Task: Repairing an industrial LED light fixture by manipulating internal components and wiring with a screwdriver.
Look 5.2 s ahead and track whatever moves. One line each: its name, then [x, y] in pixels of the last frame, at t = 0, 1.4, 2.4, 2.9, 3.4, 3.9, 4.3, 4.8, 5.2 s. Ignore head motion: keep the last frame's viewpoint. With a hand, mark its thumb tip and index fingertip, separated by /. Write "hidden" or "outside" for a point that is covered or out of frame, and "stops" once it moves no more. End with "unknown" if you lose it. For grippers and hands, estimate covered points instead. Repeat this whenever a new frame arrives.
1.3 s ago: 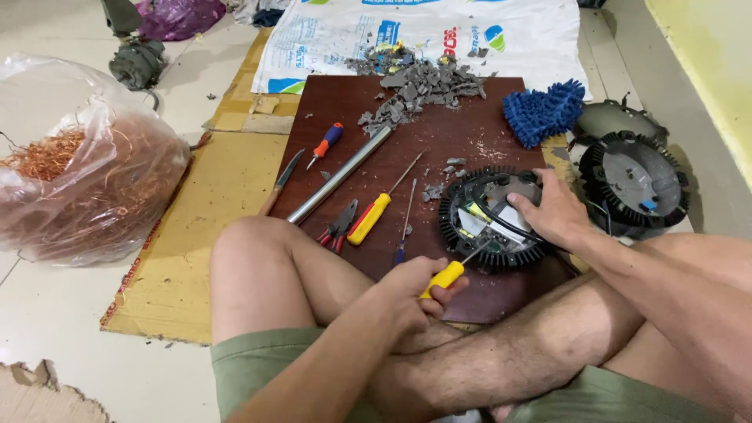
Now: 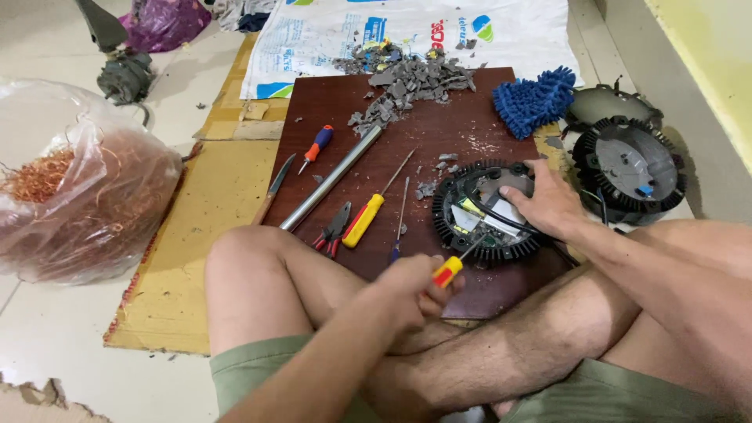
left hand: [442, 257]/[457, 276] [452, 258]/[457, 272] [441, 282]/[425, 265] [440, 275]/[447, 280] [446, 270]/[440, 290] [430, 291]/[431, 275] [445, 273]/[457, 285] [436, 272]/[431, 283] [439, 292]/[440, 277]

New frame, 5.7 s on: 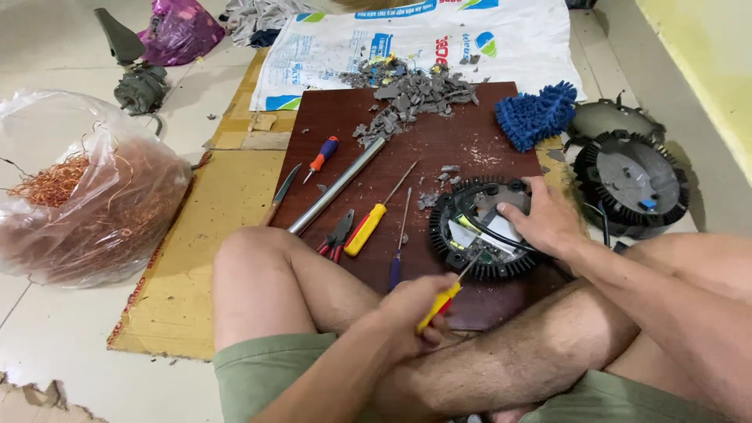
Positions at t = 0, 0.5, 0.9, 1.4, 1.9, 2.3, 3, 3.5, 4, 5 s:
yellow and red screwdriver: [451, 287] [458, 293] [444, 280] [448, 289] [452, 287] [445, 277] [452, 278] stops
left hand: [451, 285]/[443, 289] [456, 292]/[459, 300] [445, 296]/[435, 288] [454, 298]/[430, 292] [448, 282]/[466, 295] [450, 291]/[433, 285] [456, 278]/[452, 290] [460, 270]/[461, 283] [449, 269]/[441, 279] [459, 284]/[449, 276]

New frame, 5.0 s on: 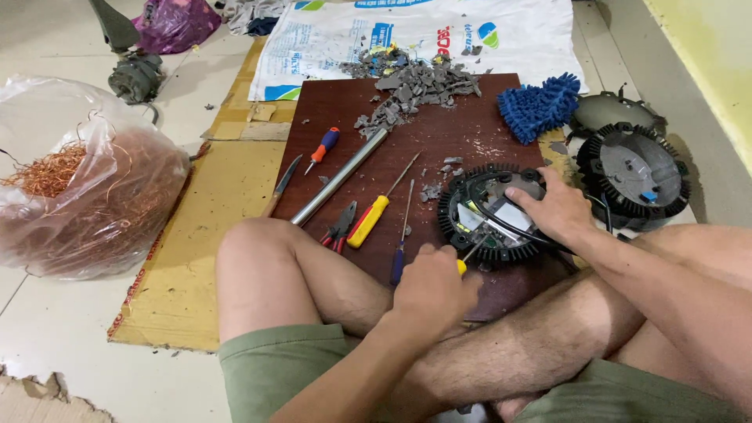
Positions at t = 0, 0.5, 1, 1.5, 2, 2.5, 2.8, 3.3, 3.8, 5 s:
yellow and red screwdriver: [458, 266] [461, 269] [453, 259] [443, 255] [361, 220] [352, 215] stops
thin screwdriver with dark blue handle: [404, 231] [404, 231] [404, 231] [404, 231] [404, 231] [407, 228] [386, 247] [376, 258] [408, 278] [440, 263]
round black finned LED fixture with circuit board and cable: [495, 215] [496, 214] [495, 215] [493, 214] [494, 213] [496, 213] [491, 206] [493, 207] [501, 221] [469, 235]
left hand: [464, 276]/[455, 269] [463, 267]/[470, 277] [451, 271]/[438, 269] [449, 262]/[444, 268] [367, 238]/[361, 212] [404, 254]/[394, 245] [381, 250]/[378, 247] [369, 265]/[373, 261] [394, 286]/[400, 289] [434, 275]/[440, 287]
right hand: [510, 190]/[537, 173] [509, 189]/[535, 172] [509, 189]/[536, 171] [510, 188]/[535, 172] [510, 187]/[536, 170] [511, 190]/[541, 169] [517, 176]/[540, 167] [472, 225]/[480, 248] [536, 215]/[534, 208] [491, 225]/[502, 185]

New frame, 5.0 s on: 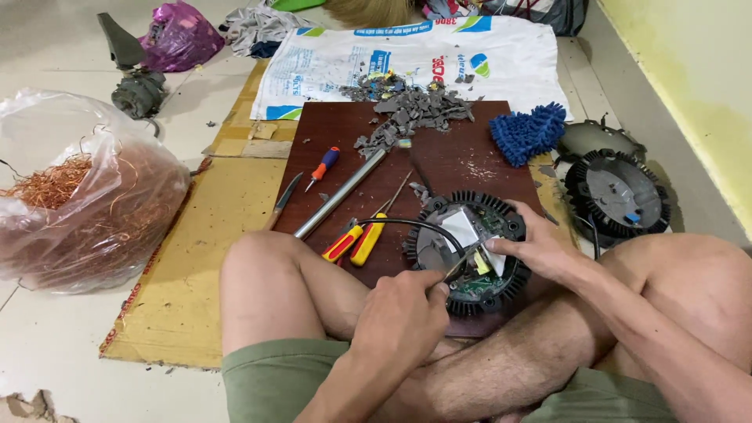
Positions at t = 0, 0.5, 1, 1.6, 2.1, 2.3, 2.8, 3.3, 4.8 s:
thin screwdriver with dark blue handle: [447, 278] [468, 266] [465, 281] [439, 252] [457, 272] [468, 284] [464, 292] [433, 260] [456, 284]
round black finned LED fixture with circuit board and cable: [468, 253] [477, 248] [477, 251] [475, 256] [473, 264] [474, 263] [474, 269] stops
left hand: [439, 290]/[444, 302] [470, 283]/[473, 292] [461, 285]/[469, 273] [436, 263]/[443, 270] [454, 275]/[461, 282] [466, 293]/[474, 286] [460, 305]/[465, 285] [432, 254]/[433, 264] [454, 285]/[460, 279]
right hand: [489, 244]/[498, 206] [495, 242]/[506, 196] [498, 241]/[509, 209] [491, 250]/[498, 200] [492, 257]/[494, 209] [494, 251]/[498, 207] [494, 250]/[500, 219] [485, 256]/[485, 217] [512, 239]/[504, 227]

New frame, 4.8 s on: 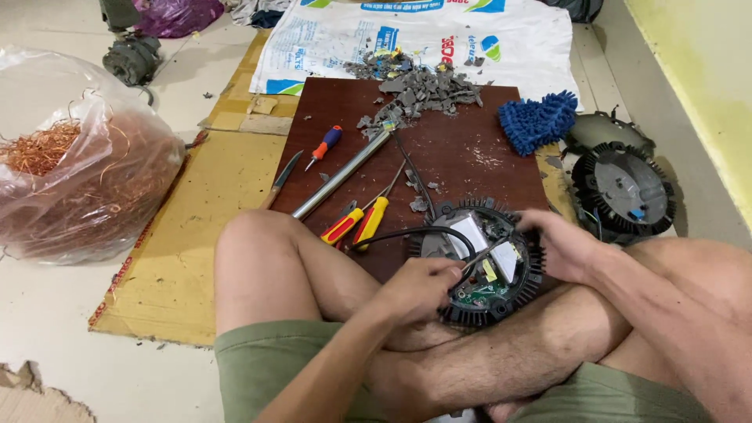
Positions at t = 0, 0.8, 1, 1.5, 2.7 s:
thin screwdriver with dark blue handle: [459, 271] [495, 282] [472, 275] [463, 269] [446, 273]
left hand: [456, 272]/[463, 267] [499, 283]/[504, 272] [475, 275]/[481, 274] [464, 279]/[472, 267] [442, 285]/[449, 272]
right hand: [517, 228]/[509, 216] [518, 203]/[497, 233] [515, 201]/[495, 230] [519, 201]/[497, 224] [513, 238]/[508, 235]

